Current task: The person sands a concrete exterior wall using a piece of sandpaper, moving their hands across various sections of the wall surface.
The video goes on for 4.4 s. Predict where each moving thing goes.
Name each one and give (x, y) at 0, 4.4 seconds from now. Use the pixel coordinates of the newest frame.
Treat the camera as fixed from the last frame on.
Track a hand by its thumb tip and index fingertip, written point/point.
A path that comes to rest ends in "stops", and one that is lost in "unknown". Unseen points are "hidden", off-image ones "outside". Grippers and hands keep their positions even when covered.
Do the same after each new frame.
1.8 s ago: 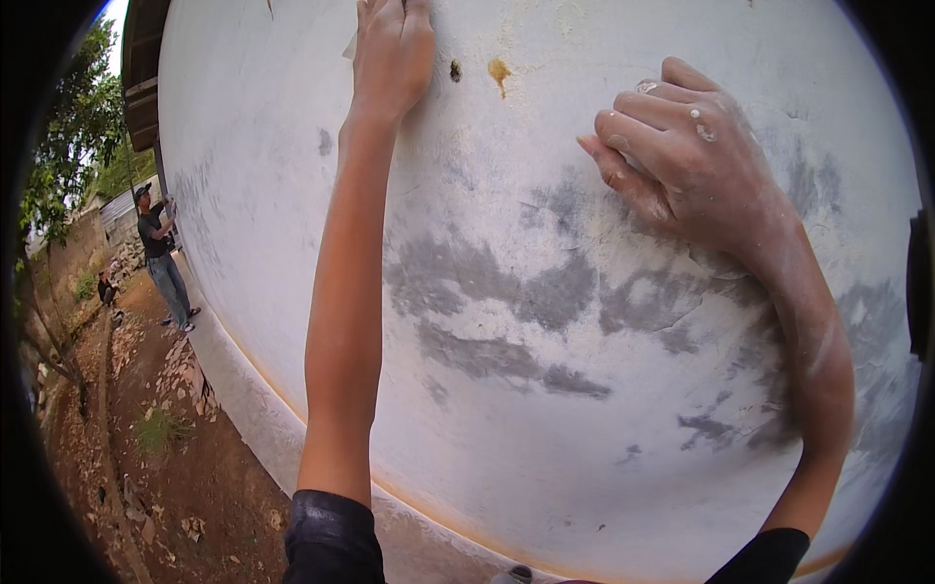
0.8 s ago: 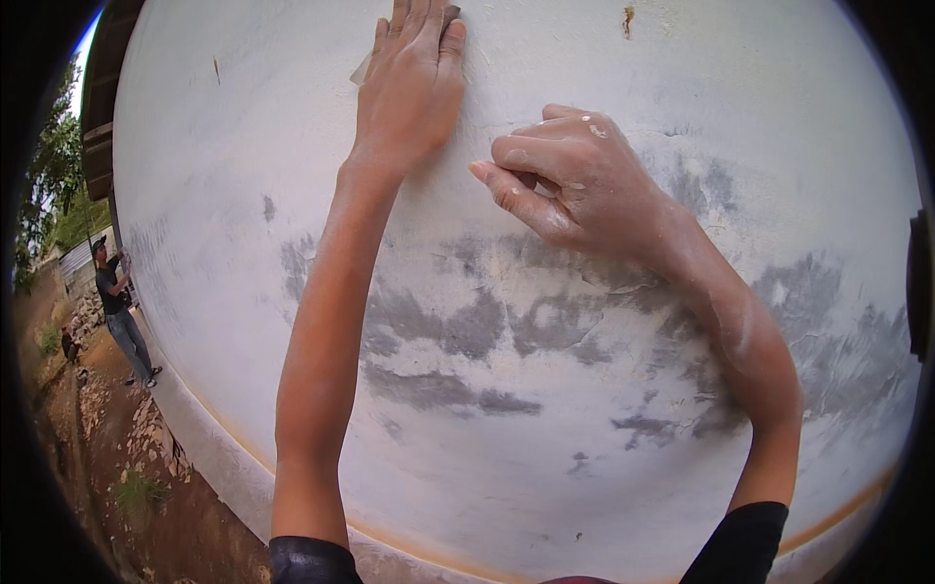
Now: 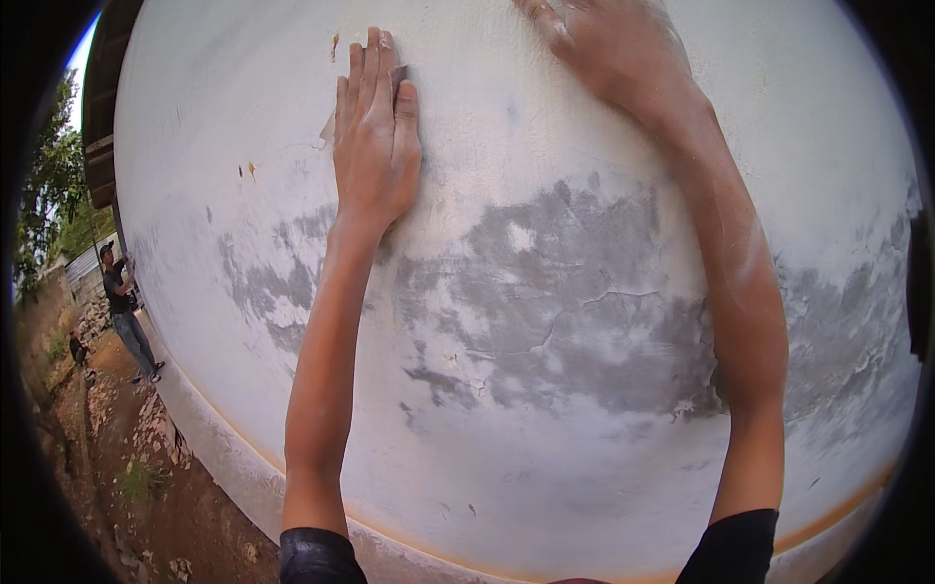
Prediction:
piece of sandpaper: (367, 99) (669, 262)
left hand: (415, 86)/(391, 35) (664, 308)/(721, 289)

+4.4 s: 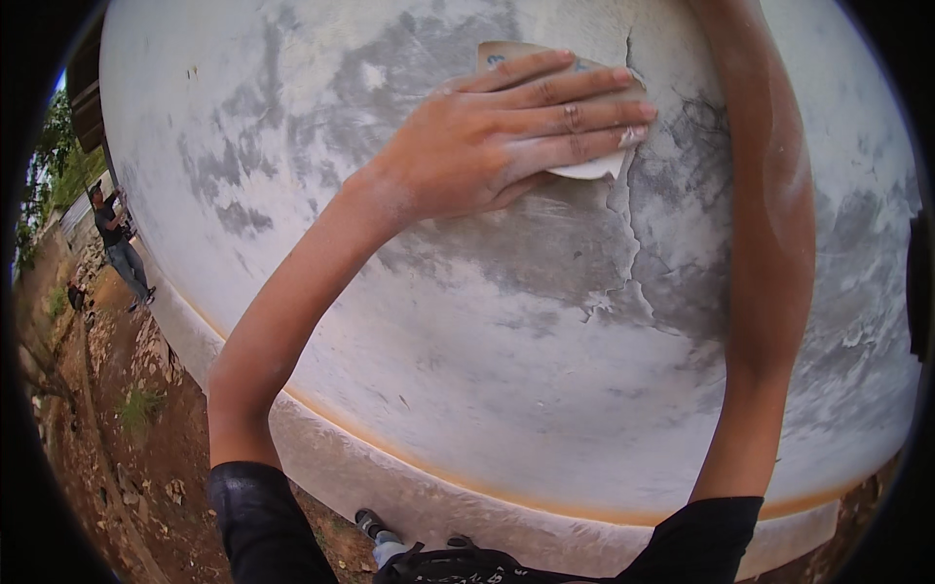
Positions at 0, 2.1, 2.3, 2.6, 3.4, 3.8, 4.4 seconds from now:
piece of sandpaper: (567, 111) (322, 50) (317, 67) (325, 61) (326, 75) (326, 63) (339, 49)
left hand: (565, 170)/(641, 152) (336, 60)/(343, 15) (340, 69)/(336, 29) (348, 59)/(334, 24) (366, 102)/(331, 44) (360, 87)/(340, 36) (361, 71)/(345, 24)

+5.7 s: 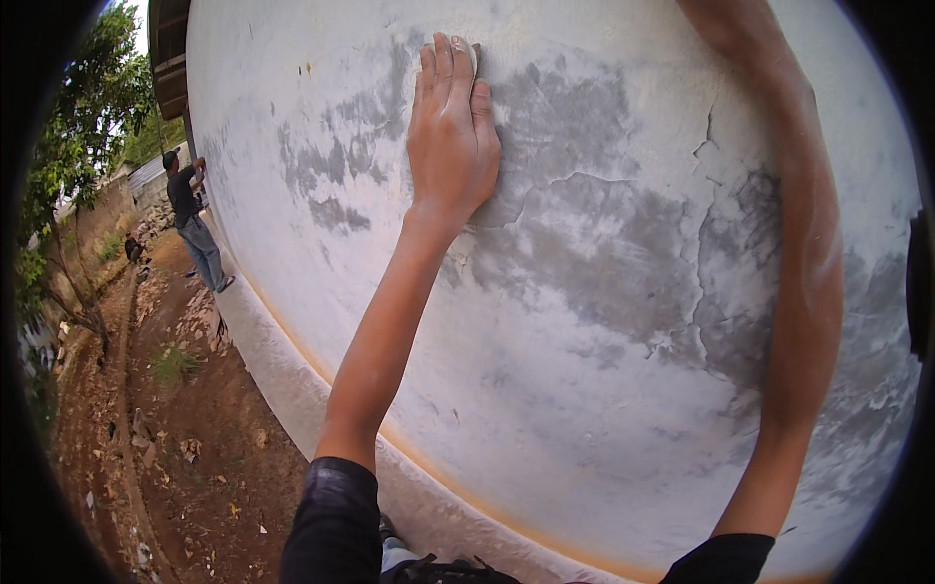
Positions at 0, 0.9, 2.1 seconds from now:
piece of sandpaper: (459, 67) (477, 57) (437, 7)
left hand: (481, 87)/(464, 44) (506, 76)/(494, 29) (456, 18)/outside

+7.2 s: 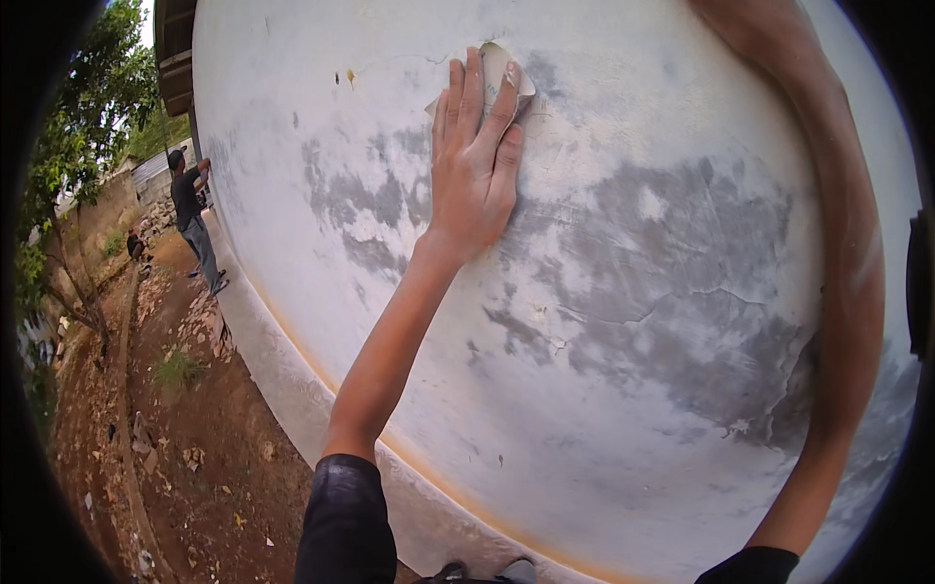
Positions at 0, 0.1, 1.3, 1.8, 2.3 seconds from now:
piece of sandpaper: (488, 92) (586, 185) (684, 215) (580, 326) (521, 369)
left hand: (529, 148)/(539, 88) (588, 211)/(620, 161) (677, 256)/(735, 228) (578, 337)/(601, 293) (527, 387)/(526, 348)

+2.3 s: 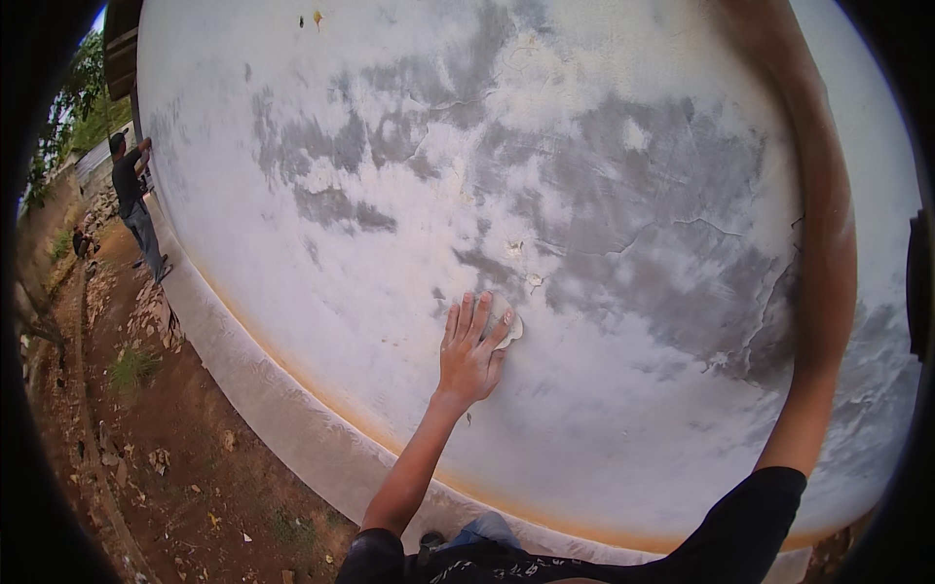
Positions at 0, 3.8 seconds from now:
piece of sandpaper: (491, 320) (586, 315)
left hand: (498, 339)/(495, 298) (597, 351)/(587, 301)

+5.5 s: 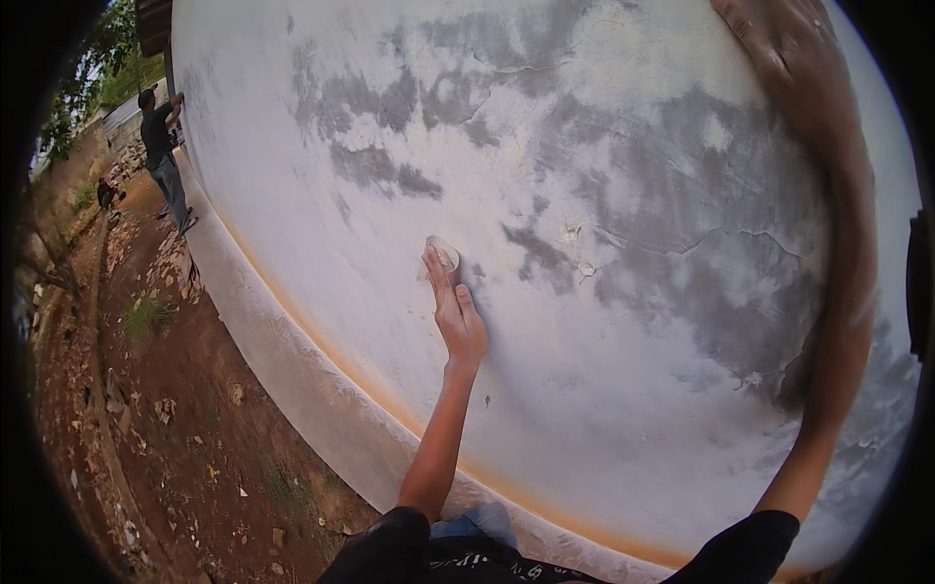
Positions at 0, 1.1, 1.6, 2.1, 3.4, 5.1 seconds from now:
piece of sandpaper: (440, 258) (395, 137) (391, 200) (362, 213) (353, 31) outside
left hand: (455, 281)/(431, 252) (421, 152)/(398, 113) (411, 208)/(382, 182) (377, 214)/(351, 195) (376, 27)/(346, 18) outside
right hand: outside (558, 184)/(537, 142) (567, 259)/(541, 239) (561, 262)/(540, 241) (540, 265)/(533, 243) unknown

